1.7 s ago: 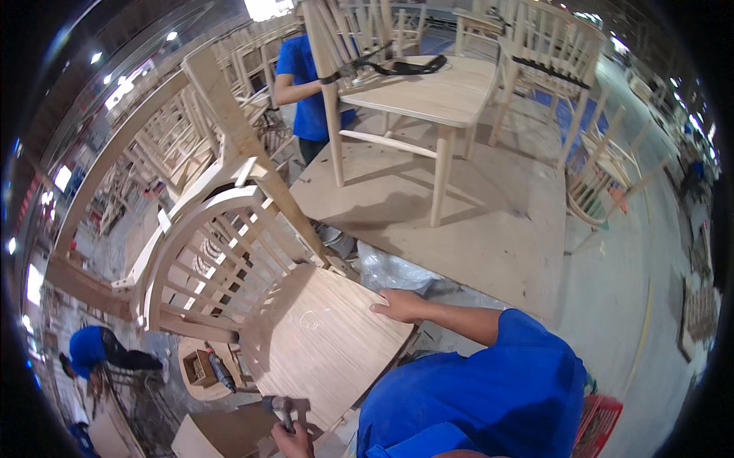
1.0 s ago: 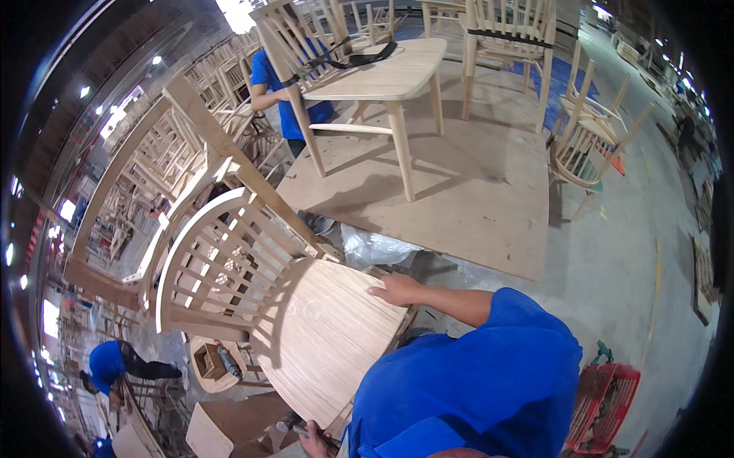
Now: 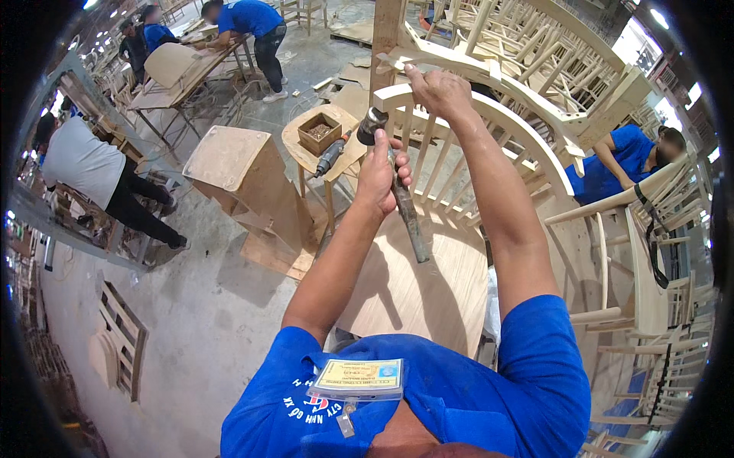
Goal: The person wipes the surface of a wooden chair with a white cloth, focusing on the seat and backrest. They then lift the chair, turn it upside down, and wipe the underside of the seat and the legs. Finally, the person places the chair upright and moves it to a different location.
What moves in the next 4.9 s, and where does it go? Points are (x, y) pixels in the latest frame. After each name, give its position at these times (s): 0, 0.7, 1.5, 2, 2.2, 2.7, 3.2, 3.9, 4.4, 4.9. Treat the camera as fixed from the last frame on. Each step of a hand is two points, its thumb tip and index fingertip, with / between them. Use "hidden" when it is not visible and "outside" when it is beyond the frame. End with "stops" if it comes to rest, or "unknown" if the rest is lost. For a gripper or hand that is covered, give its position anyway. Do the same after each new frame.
wooden spindle-back chair: (430, 235) (433, 216) (453, 228) (450, 234) (446, 234) (431, 218) (425, 205) (427, 207) (434, 204) (433, 206)
metal-handled hammer: (395, 177) (387, 183) (514, 232) (513, 266) (501, 331) (480, 337) (478, 332) (481, 329) (476, 332) (486, 329)
left hand: (377, 131)/(396, 147) (371, 128)/(391, 148) (549, 163)/(549, 156) (542, 173)/(551, 153) (404, 204)/(407, 175) (329, 247)/(335, 244) (329, 241)/(335, 239) (333, 239)/(339, 239) stops
right hand: (411, 70)/(422, 93) (411, 73)/(415, 72) (539, 208)/(521, 212) (524, 238)/(511, 244) (493, 313)/(495, 318) (472, 318)/(477, 321) (478, 305)/(475, 308) (482, 306)/(479, 311) stops

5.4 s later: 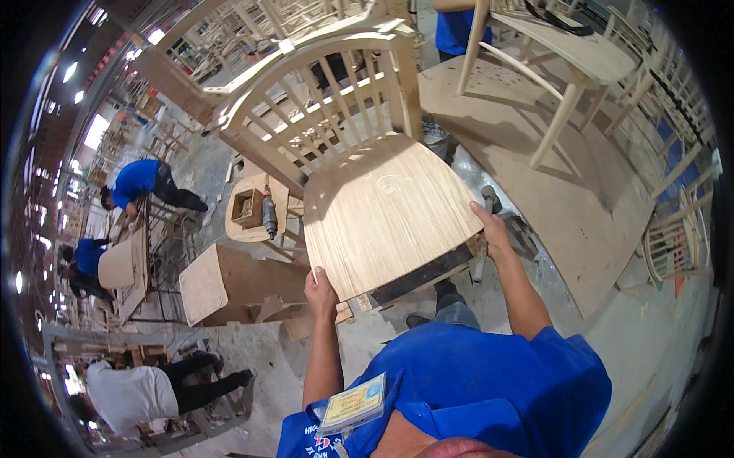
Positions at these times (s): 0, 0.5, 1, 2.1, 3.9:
wooden spindle-back chair: (365, 174) (384, 181) stops
metal-handled hammer: (485, 227) (468, 297) hidden hidden hidden
stained white cloth: hidden hidden hidden (385, 245) (397, 144)
left hand: (317, 266)/(324, 263) (391, 351)/(391, 357) (401, 370)/(405, 378) (468, 398)/(469, 398) (342, 170)/(348, 175)
right hand: (476, 200)/(471, 213) (454, 298)/(458, 303) (429, 285)/(438, 287) (386, 251)/(377, 237) (399, 149)/(398, 136)

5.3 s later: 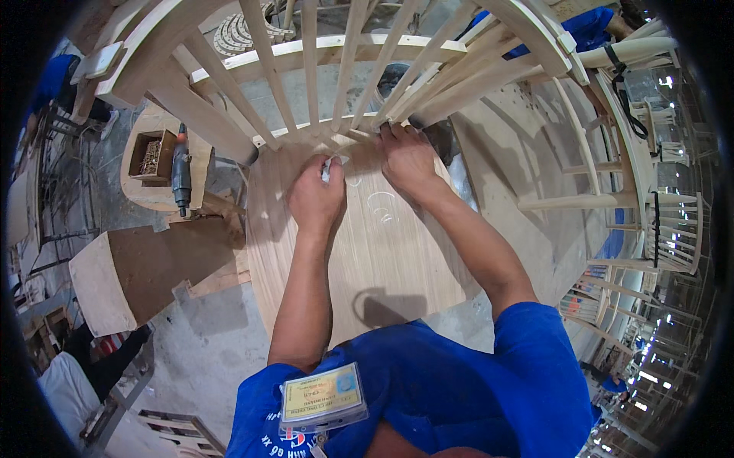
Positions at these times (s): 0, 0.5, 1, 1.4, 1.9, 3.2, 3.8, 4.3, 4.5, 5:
stained white cloth: (392, 126) (401, 140) (391, 127) (396, 122) (380, 138) (314, 135) (374, 194) (323, 136) (292, 142) (322, 136)
crumpled white cloth: (331, 167) (326, 169) (330, 168) (329, 166) (326, 166) (226, 179) (228, 174) (232, 174) (233, 173) (224, 175)
left hand: (336, 161)/(329, 161) (330, 160)/(325, 162) (335, 162)/(329, 162) (335, 160)/(329, 160) (329, 160)/(323, 163) (200, 183)/(209, 175) (202, 178)/(210, 169) (207, 176)/(214, 163) (207, 175)/(214, 162) (199, 171)/(210, 159)
right hand: (381, 145)/(384, 127) (404, 152)/(406, 142) (386, 146)/(389, 136) (392, 142)/(388, 136) (382, 159)/(383, 155) (322, 153)/(318, 141) (371, 208)/(372, 201) (315, 159)/(310, 142) (299, 162)/(291, 144) (317, 157)/(314, 144)

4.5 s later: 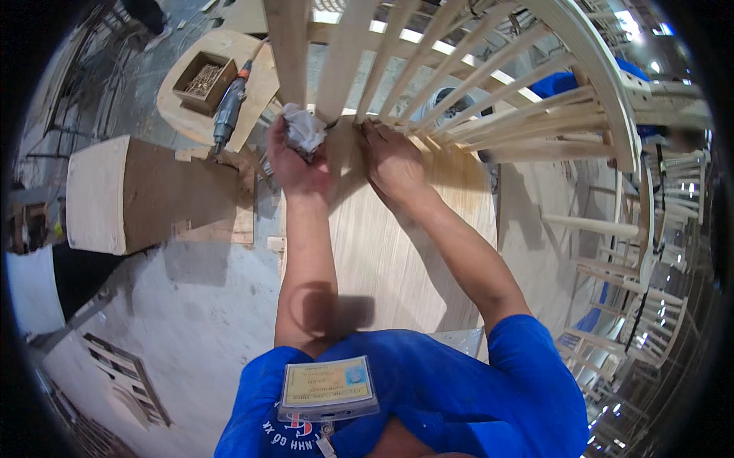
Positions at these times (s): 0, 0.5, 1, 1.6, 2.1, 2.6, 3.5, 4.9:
stained white cloth: (369, 124) (399, 131) (422, 140) (405, 139) (404, 181) (480, 271) (427, 131) (438, 144)
crumpled white cloth: (304, 128) (296, 126) (297, 130) (292, 132) (328, 137) (362, 224) (411, 199) (408, 200)
left hand: (276, 119)/(288, 110) (272, 110)/(287, 104) (275, 117)/(288, 110) (265, 116)/(279, 107) (321, 116)/(328, 114) (368, 233)/(363, 224) (419, 201)/(410, 201) (414, 201)/(408, 202)
right hand: (369, 146)/(367, 126) (388, 149)/(388, 135) (409, 155)/(416, 139) (401, 152)/(401, 141) (409, 191)/(409, 178) (479, 272)/(483, 262) (432, 133)/(421, 131) (441, 146)/(437, 138)

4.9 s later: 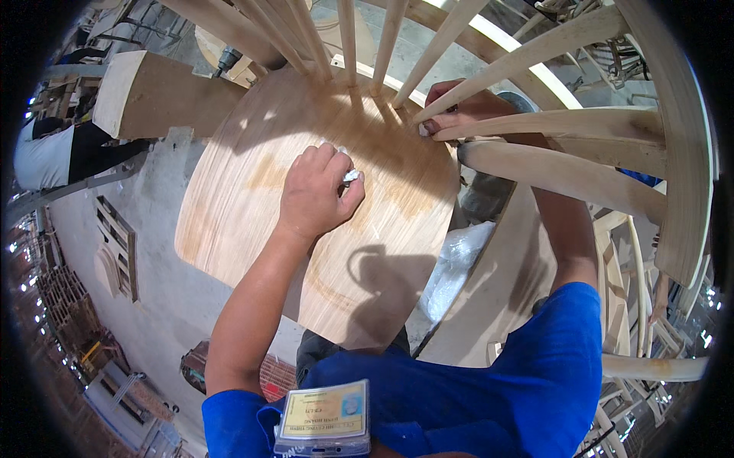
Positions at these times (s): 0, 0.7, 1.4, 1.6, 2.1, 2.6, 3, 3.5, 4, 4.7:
stained white cloth: (428, 126) (438, 89) hidden hidden hidden (322, 57) (381, 81) (401, 91) (408, 85) (412, 158)
right hand: (428, 130)/(432, 120) (432, 84)/(428, 82) (369, 77)/(366, 74) (374, 83)/(370, 81) (363, 60)/(366, 61) (329, 52)/(324, 57) (391, 84)/(386, 83) (412, 94)/(412, 93) (416, 84)/(410, 84) (413, 165)/(415, 155)

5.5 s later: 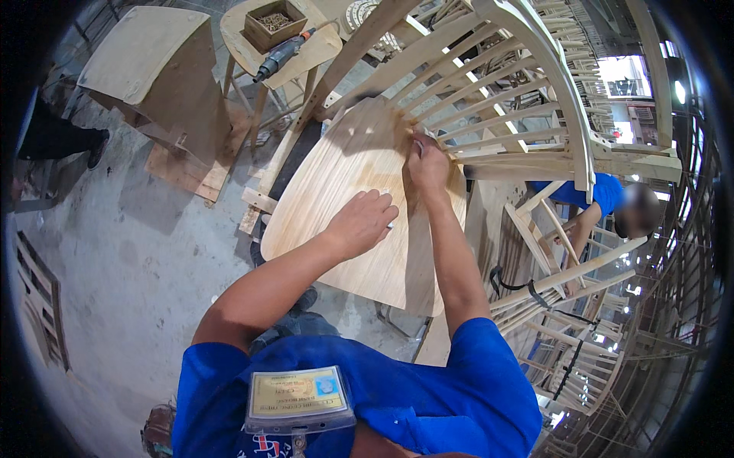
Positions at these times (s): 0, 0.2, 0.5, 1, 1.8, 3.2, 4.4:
stained white cloth: (417, 144) (430, 148) (431, 137) (416, 144) (424, 266) (560, 265) (589, 183)
crumpled white cloth: (389, 223) (395, 226) (392, 227) (364, 266) (327, 319) (483, 265) hidden
left hand: (388, 233)/(389, 221) (393, 234)/(393, 222) (391, 233)/(392, 220) (394, 227)/(394, 215) (338, 319)/(329, 312) (502, 271)/(496, 258) (539, 192)/(538, 180)
right hand: (417, 144)/(416, 132) (429, 149)/(432, 140) (428, 136)/(427, 129) (413, 134)/(415, 132) (426, 277)/(425, 265) (566, 269)/(565, 259) (598, 180)/(593, 178)

